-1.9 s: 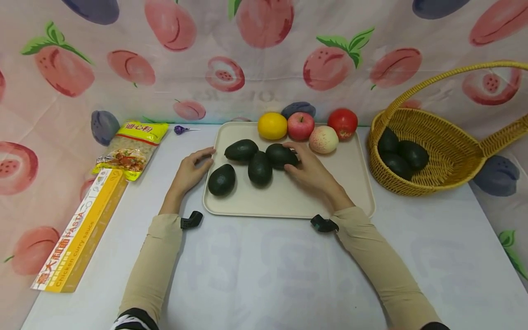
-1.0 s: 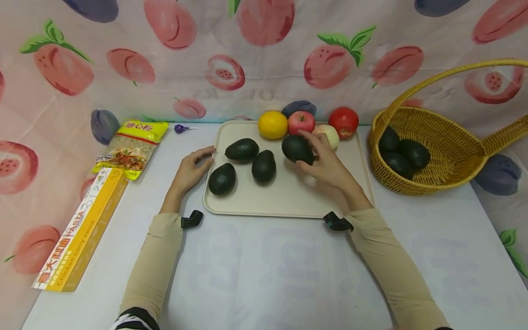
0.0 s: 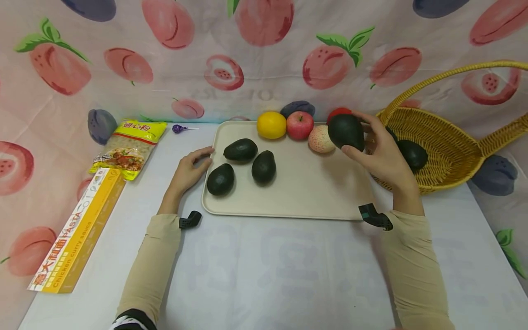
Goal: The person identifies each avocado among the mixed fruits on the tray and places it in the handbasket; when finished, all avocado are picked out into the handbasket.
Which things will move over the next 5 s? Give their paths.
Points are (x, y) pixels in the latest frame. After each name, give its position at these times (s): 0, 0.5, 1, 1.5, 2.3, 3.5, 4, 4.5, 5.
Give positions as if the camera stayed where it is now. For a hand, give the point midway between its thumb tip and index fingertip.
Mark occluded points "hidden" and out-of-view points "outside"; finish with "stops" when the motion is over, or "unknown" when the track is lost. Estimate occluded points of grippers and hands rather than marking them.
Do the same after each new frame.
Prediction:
dark green avocado: (346, 133) (385, 128) (415, 134) (438, 147) (443, 151) (435, 151) stops
right hand: (348, 133) (388, 128) (420, 134) (442, 139) (443, 144) (440, 137) (430, 138) (397, 144) (353, 155)

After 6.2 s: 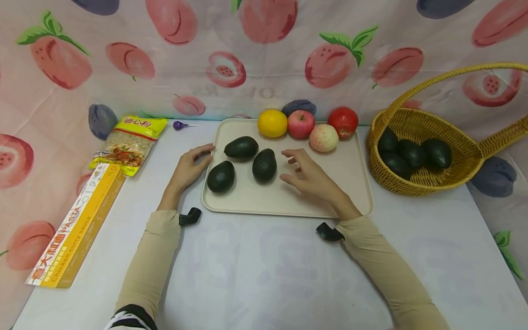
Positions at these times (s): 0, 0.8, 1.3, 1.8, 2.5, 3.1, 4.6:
dark green avocado: (264, 165) (264, 164) (273, 162) (293, 153) (328, 137) (362, 129) (426, 151)
right hand: (284, 164) (263, 160) (271, 159) (291, 150) (330, 133) (366, 126) (430, 149)

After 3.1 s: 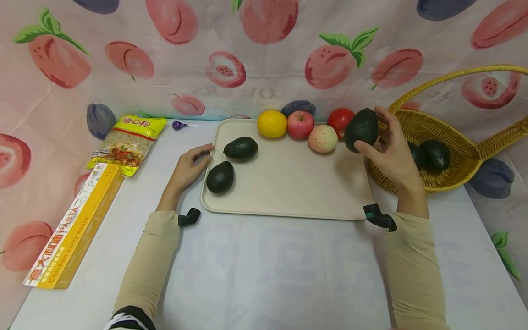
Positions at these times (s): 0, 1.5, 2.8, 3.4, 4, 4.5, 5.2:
dark green avocado: (361, 130) (425, 152) (427, 170) (421, 171) stops
right hand: (366, 127) (429, 151) (431, 164) (421, 168) (420, 159) (407, 151) (362, 157)

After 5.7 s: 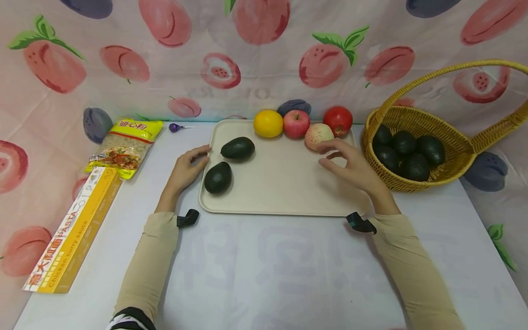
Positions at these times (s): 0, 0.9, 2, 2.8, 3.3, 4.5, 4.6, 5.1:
dark green avocado: (238, 148) (238, 148) (239, 149) (256, 143) (285, 134) (386, 126) (393, 126) (413, 124)
right hand: (319, 156) (277, 150) (240, 146) (257, 142) (286, 134) (390, 126) (398, 126) (419, 123)

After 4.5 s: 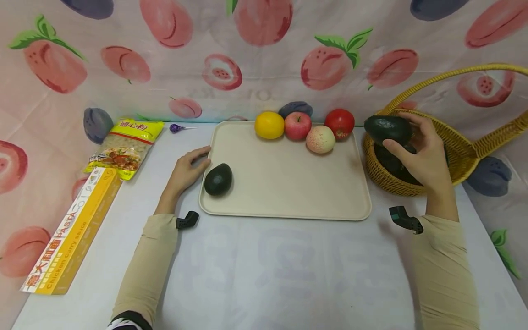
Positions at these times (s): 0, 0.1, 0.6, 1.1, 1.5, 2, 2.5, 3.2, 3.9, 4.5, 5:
dark green avocado: (389, 129) (396, 129) (416, 127) (416, 122) (417, 119) (412, 119) (404, 124) (402, 126) stops
right hand: (393, 129) (400, 129) (422, 127) (421, 118) (423, 114) (413, 115) (403, 122) (403, 124) (413, 120) (399, 128) (387, 138)

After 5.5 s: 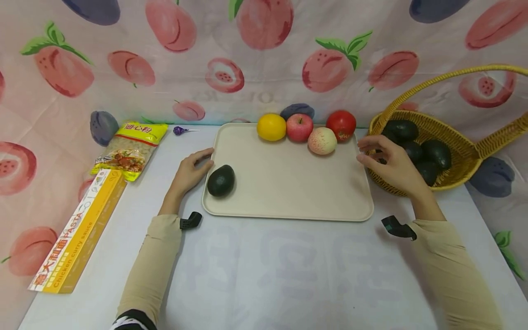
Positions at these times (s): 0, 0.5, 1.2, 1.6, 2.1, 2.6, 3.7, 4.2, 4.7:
dark green avocado: (220, 181) (220, 181) (220, 181) (220, 181) (220, 181) (220, 181) (232, 173) (256, 165) (283, 158)
right hand: (359, 151) (327, 158) (291, 166) (271, 168) (239, 172) (219, 175) (231, 169) (256, 162) (285, 156)

